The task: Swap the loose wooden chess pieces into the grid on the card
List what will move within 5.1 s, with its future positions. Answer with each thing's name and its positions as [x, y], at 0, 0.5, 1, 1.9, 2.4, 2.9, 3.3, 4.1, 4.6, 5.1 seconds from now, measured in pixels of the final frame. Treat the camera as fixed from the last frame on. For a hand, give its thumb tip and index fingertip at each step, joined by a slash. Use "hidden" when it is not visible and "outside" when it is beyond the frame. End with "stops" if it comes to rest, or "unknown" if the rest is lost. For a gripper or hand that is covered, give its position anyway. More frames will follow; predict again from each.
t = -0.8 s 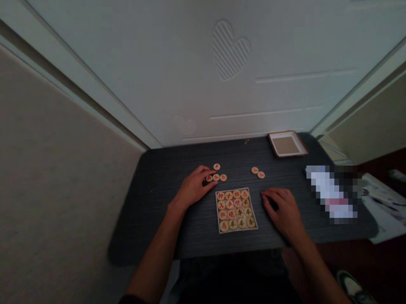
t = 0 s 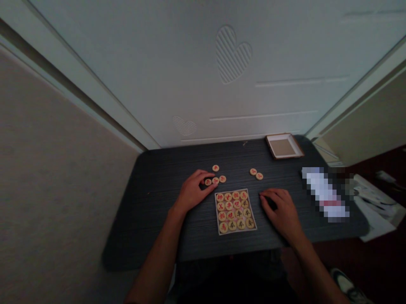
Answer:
round wooden chess piece with red character: [259, 176] [259, 176] [259, 176] [258, 179] [246, 205] stops
left hand: [216, 184]/[216, 176] [213, 181]/[215, 177] [211, 179]/[213, 177] [210, 179]/[212, 178] [210, 178]/[212, 178] [210, 178]/[212, 178] [210, 178]/[212, 178] [210, 178]/[212, 178] [210, 178]/[212, 179] [208, 187]/[214, 176]
right hand: [263, 199]/[261, 196] [263, 192]/[261, 187] [256, 180]/[257, 170] [259, 184]/[258, 181] [248, 212]/[246, 207] [247, 213]/[244, 208] [246, 212]/[245, 206] [247, 212]/[246, 204] stops

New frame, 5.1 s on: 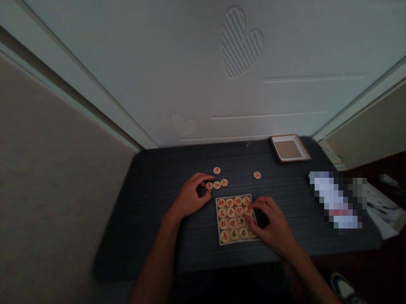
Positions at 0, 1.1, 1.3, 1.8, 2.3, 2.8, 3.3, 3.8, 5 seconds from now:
round wooden chess piece with red character: [209, 186] [207, 185] [206, 195] [230, 213] [242, 218] [249, 224] [239, 231] [235, 232] [235, 235]
left hand: [209, 190]/[215, 179] [209, 189]/[208, 185] [209, 197]/[207, 192] [232, 217]/[232, 207] [243, 223]/[247, 214] [217, 222]/[219, 218] [223, 233]/[223, 233] stops
right hand: [250, 217]/[250, 209] [257, 209]/[255, 206] [258, 209]/[255, 206] [262, 207]/[259, 203] [245, 224]/[243, 216] [250, 227]/[242, 222] [242, 233]/[240, 233] [240, 234]/[237, 234] [239, 240]/[235, 239]

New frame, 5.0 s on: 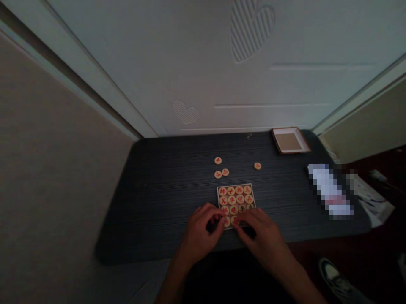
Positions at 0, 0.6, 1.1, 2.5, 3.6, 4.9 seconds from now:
left hand: [223, 218]/[225, 219] [223, 219]/[225, 218] [223, 219]/[224, 219] [223, 219]/[225, 219] [218, 210]/[222, 203] [233, 205]/[239, 194]
right hand: [238, 225]/[235, 224] [239, 223]/[237, 225] [240, 223]/[237, 223] [238, 224]/[237, 220] [244, 217]/[240, 213] [248, 210]/[245, 197]

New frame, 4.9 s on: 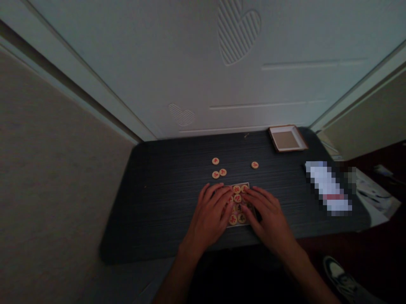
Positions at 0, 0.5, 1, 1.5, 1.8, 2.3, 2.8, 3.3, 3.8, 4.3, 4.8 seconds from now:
round wooden chess piece with red character: [255, 165] [255, 165] [255, 165] [255, 165] [255, 165] [254, 168] [262, 197] [259, 205] [253, 207] [247, 208] [248, 207]
left hand: [230, 205]/[237, 193] [230, 202]/[238, 191] [215, 199]/[221, 189] [207, 181]/[211, 176] [217, 180]/[218, 174] [216, 179]/[218, 175] [210, 178]/[215, 171] [213, 176]/[213, 173] stops
right hand: [245, 209]/[242, 197] [249, 210]/[245, 200] [252, 210]/[247, 199] [264, 178]/[263, 172] [256, 170]/[257, 165] [253, 172]/[253, 168] [262, 202]/[259, 195] [261, 209]/[256, 206] [254, 210]/[249, 204] [251, 211]/[247, 207] [251, 210]/[247, 208]

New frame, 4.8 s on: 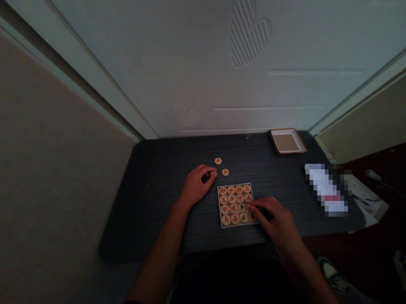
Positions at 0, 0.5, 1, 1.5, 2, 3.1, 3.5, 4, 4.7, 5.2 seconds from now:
round wooden chess piece with red character: [218, 160] [218, 160] [218, 160] [218, 160] [218, 160] [235, 189] [239, 193] [248, 206] [244, 205] [243, 206]
left hand: [215, 175]/[218, 173] [215, 175]/[218, 173] [215, 175]/[217, 173] [217, 177]/[218, 172] [208, 165]/[211, 162] [240, 194]/[241, 188] [242, 197]/[244, 192] [249, 211]/[254, 205] [245, 209]/[249, 203] [246, 208]/[243, 209]
right hand: [253, 209]/[250, 207] [255, 209]/[250, 205] [250, 211]/[250, 199] [254, 209]/[252, 197] [264, 194]/[260, 188] [266, 193]/[262, 191] [266, 193]/[261, 191] [267, 193]/[261, 191] [253, 210]/[249, 203] [253, 210]/[249, 205]

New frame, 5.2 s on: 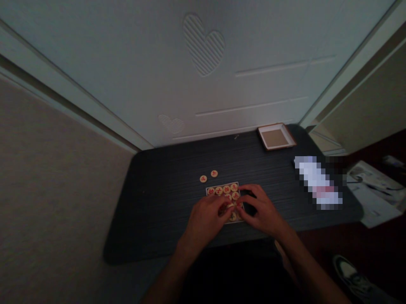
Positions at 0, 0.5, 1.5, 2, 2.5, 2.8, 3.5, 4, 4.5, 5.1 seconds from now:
left hand: [232, 208]/[230, 208] [230, 208]/[229, 205] [232, 211]/[231, 207] [231, 213]/[232, 206] [233, 211]/[231, 204] [230, 211]/[230, 205] [226, 216]/[225, 206] [207, 192]/[210, 186] [204, 183]/[207, 177] [202, 180]/[200, 174]
right hand: [240, 209]/[237, 205] [240, 208]/[237, 204] [240, 208]/[237, 203] [240, 209]/[237, 203] [240, 209]/[237, 202] [239, 210]/[236, 201] [238, 210]/[234, 197] [241, 205]/[237, 196] [245, 200]/[240, 195] [245, 199]/[241, 194]

